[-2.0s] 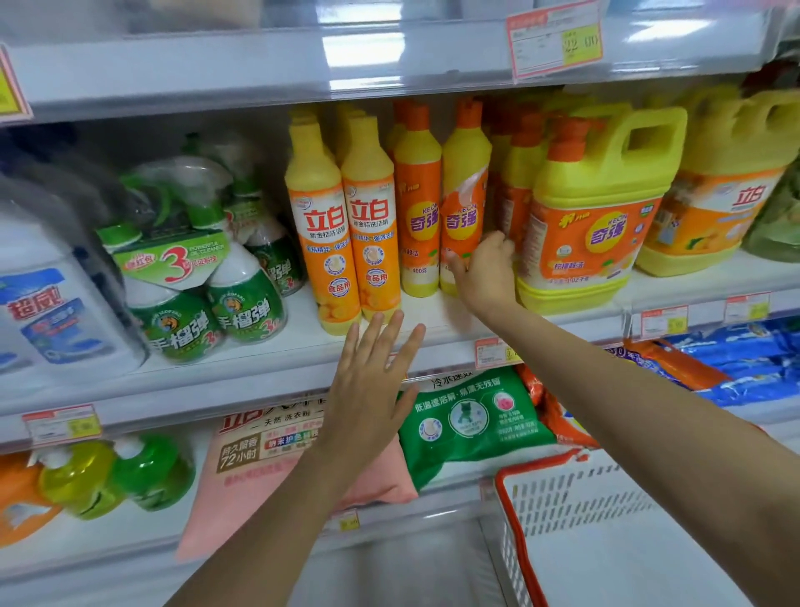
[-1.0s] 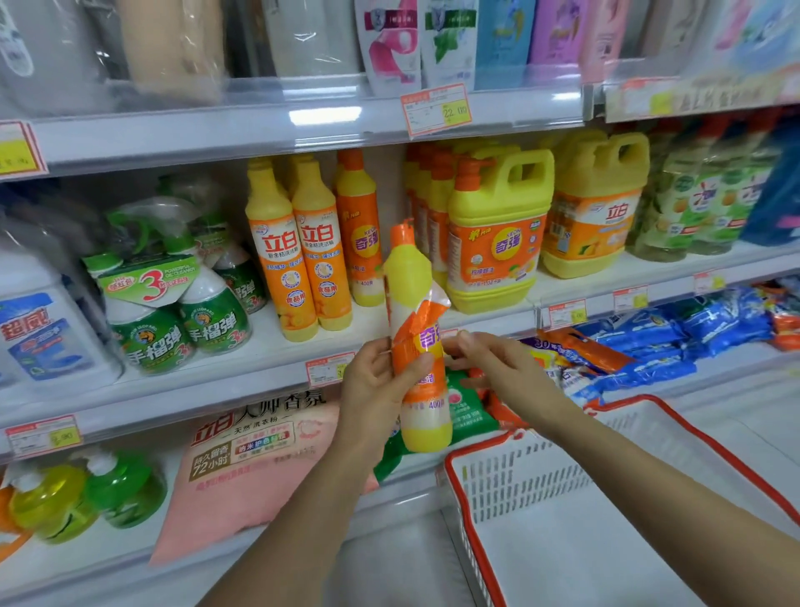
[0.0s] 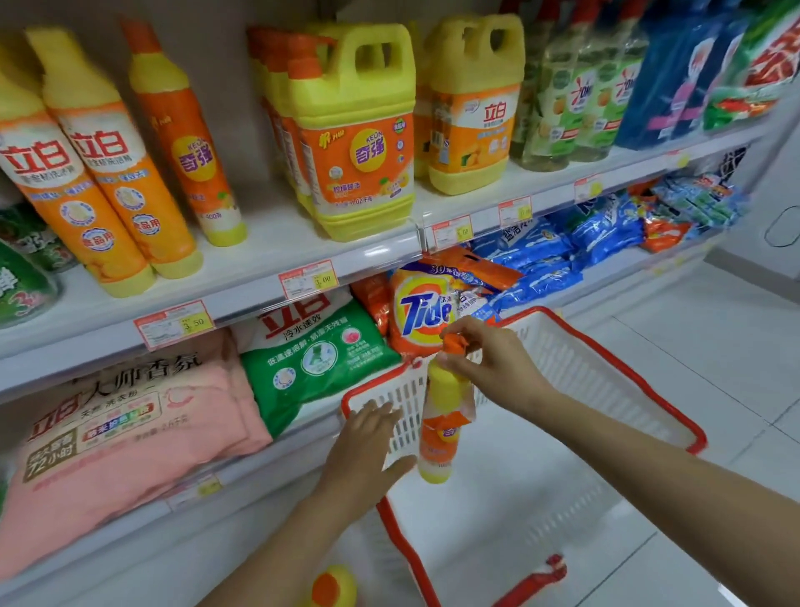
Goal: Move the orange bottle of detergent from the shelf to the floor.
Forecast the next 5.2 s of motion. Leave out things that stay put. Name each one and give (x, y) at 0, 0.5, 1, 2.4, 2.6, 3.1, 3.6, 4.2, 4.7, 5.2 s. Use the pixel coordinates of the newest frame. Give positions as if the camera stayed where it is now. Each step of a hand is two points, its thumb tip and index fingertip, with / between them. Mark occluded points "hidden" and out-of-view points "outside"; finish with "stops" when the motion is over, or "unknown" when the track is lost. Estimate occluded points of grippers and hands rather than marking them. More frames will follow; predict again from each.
orange-capped detergent bottle with torn label: (442, 413) (411, 439) (403, 442) stops
orange-capped orange detergent bottle: (188, 140) (188, 140) (188, 140) (217, 243) (251, 310) (254, 369) (240, 390) (224, 454) (260, 561) (267, 570)
left hand: (416, 449)/(399, 398) (397, 466)/(373, 411) (299, 368)/(299, 337) (249, 309)/(213, 276) (257, 376)/(265, 340) (268, 416)/(276, 392) (267, 441)/(237, 393) (250, 478)/(233, 430) (274, 569)/(267, 537) (230, 569)/(242, 533)
right hand: (436, 356)/(442, 339) (405, 423)/(408, 411) (368, 378)/(364, 360) (196, 253)/(248, 260) (238, 259)/(244, 269) (241, 308)/(287, 297) (226, 336)/(231, 328) (218, 377)/(216, 361) (248, 551)/(249, 524) (255, 558)/(252, 529)

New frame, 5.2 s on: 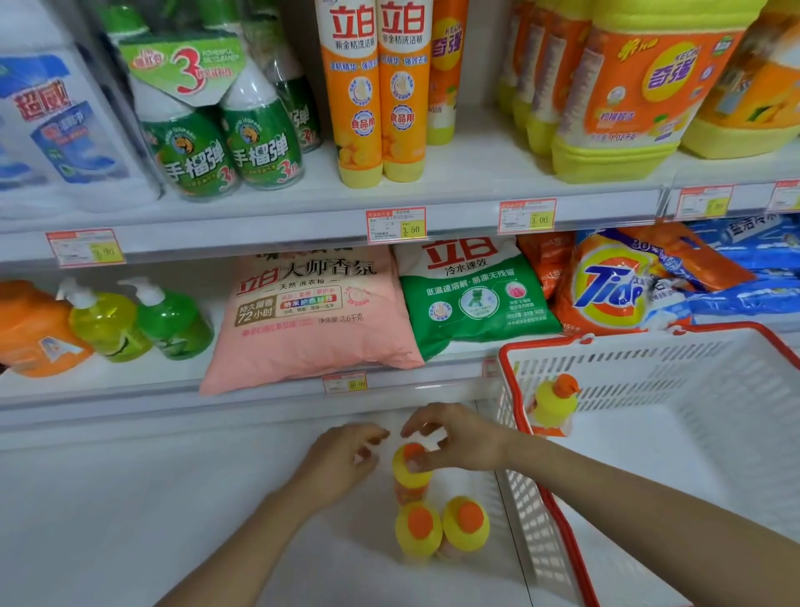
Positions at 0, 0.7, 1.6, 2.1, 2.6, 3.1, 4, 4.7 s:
orange-capped orange detergent bottle: (445, 63) (445, 63) (498, 121) (520, 257) (507, 304) (500, 297) (411, 385) (410, 424)
left hand: (376, 458)/(388, 433) (406, 232)/(403, 177) (507, 205)/(455, 152) (534, 297)/(507, 275) (513, 344)/(505, 330) (511, 368)/(454, 326) (397, 393)/(393, 367) (373, 403)/(382, 378)
right hand: (408, 459)/(403, 433) (442, 69)/(470, 59) (483, 131)/(499, 155) (517, 219)/(544, 213) (517, 252)/(528, 233) (534, 211)/(535, 210) (404, 361)/(406, 345) (405, 409)/(404, 384)

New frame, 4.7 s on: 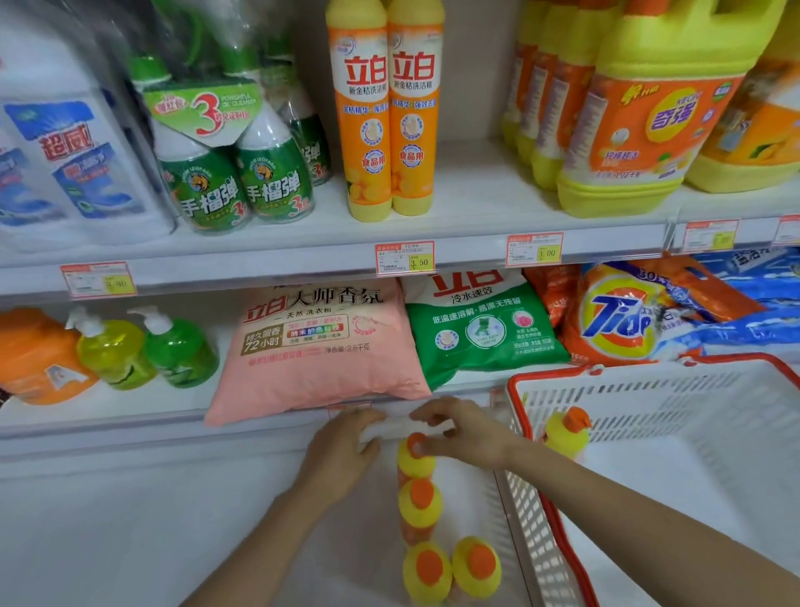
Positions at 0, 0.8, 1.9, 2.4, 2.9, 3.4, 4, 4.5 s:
orange-capped orange detergent bottle: (416, 459) (416, 459) (416, 459) (416, 459) (416, 459) (416, 459) (417, 453) (398, 445)
yellow-capped orange detergent bottle: (415, 103) (421, 93) (521, 321) (478, 335) (390, 377) (342, 521) (356, 538) (343, 558)
left hand: (379, 435)/(388, 409) (360, 298)/(359, 223) (512, 355)/(507, 348) (497, 383)/(450, 351) (415, 385)/(381, 323) (368, 533)/(336, 486) (371, 563)/(349, 519) (329, 512)/(331, 471)
right hand: (412, 442)/(411, 415) (404, 119)/(432, 108) (496, 270)/(543, 240) (481, 278)/(463, 259) (386, 325)/(388, 277) (388, 433)/(382, 401) (412, 446)/(414, 427) (395, 409)/(396, 394)

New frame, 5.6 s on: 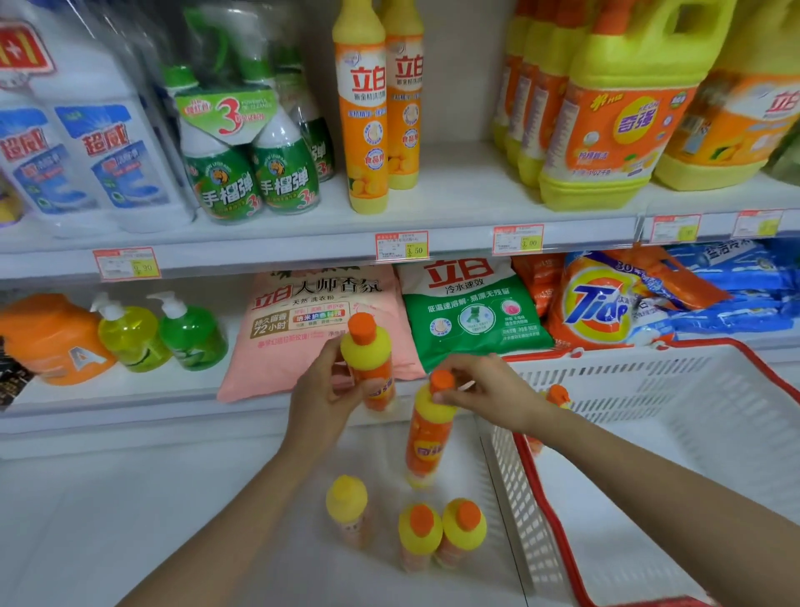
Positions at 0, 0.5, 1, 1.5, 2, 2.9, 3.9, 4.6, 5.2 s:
orange-capped orange detergent bottle: (430, 429) (533, 150) (522, 103) (481, 112) (462, 115) (463, 120) (464, 89) stops
orange-capped orange detergent bottle: (370, 364) (424, 114) (449, 90) (440, 94) (433, 69) (451, 70) stops
orange-capped orange detergent bottle: (419, 536) (419, 536) (419, 536) (419, 536) (419, 536) (419, 536) (419, 536) (415, 519) (464, 157)
orange-capped orange detergent bottle: (460, 531) (460, 531) (460, 531) (460, 531) (460, 531) (460, 531) (460, 531) (469, 497) (570, 167)
left hand: (387, 379)/(361, 340) (451, 168)/(406, 91) (462, 113)/(428, 65) (448, 92)/(419, 92) (452, 138)/(420, 109) (470, 156)/(452, 120) (437, 404)/(418, 379) (429, 531)/(421, 480) (478, 158)/(454, 102)
right hand: (431, 396)/(435, 383) (608, 59)/(614, 44) (561, 10)/(563, 8) (468, 103)/(509, 45) (459, 129)/(470, 82) (465, 138)/(473, 102) (450, 434)/(430, 398) (467, 491)/(464, 452) (613, 106)/(607, 87)

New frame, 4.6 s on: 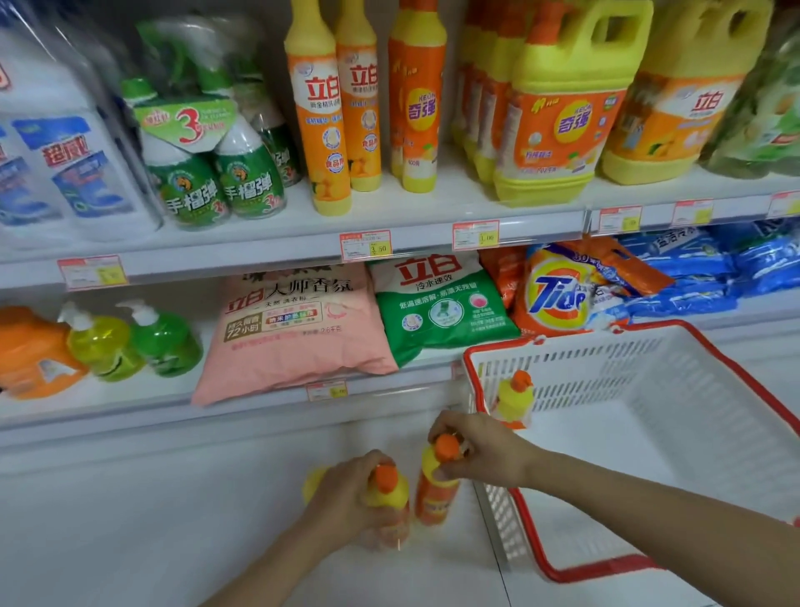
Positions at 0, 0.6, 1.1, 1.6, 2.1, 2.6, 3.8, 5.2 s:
orange-capped orange detergent bottle: (389, 504) (406, 142) (442, 55) (435, 86) (423, 108) stops
orange-capped orange detergent bottle: (439, 479) (513, 144) (504, 77) (477, 87) (467, 99) (471, 107) stops
left hand: (402, 514)/(394, 468) (415, 160)/(390, 111) (450, 24)/outside (444, 42)/(425, 11) (444, 159)/(403, 130) (437, 169)/(413, 146) (347, 525)/(337, 482) (310, 266)/(304, 206)
right hand: (435, 473)/(433, 438) (531, 112)/(527, 95) (497, 36)/(507, 17) (479, 23)/outside (443, 145)/(496, 91) (456, 162)/(483, 119) (331, 498)/(329, 472) (336, 166)/(351, 144)

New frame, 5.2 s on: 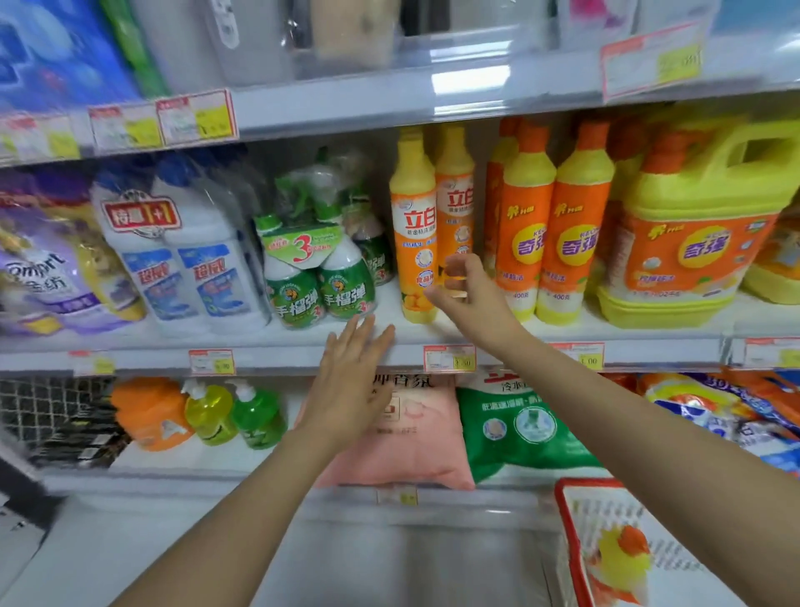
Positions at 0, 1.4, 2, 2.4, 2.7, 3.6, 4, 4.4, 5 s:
yellow-capped orange detergent bottle: (415, 232) (452, 367) (434, 369) (407, 409) (393, 483) outside outside outside hidden
left hand: (390, 377)/(391, 319) (405, 406)/(429, 398) (402, 411)/(425, 401) (408, 419)/(406, 381) (394, 441)/(402, 426) outside outside (391, 355)/(402, 326) (395, 352)/(401, 314)
right hand: (424, 287)/(442, 261) (443, 350)/(479, 331) (433, 367)/(466, 321) (416, 380)/(427, 347) (408, 479)/(414, 433) outside outside (446, 340)/(448, 329) (448, 244)/(476, 238)

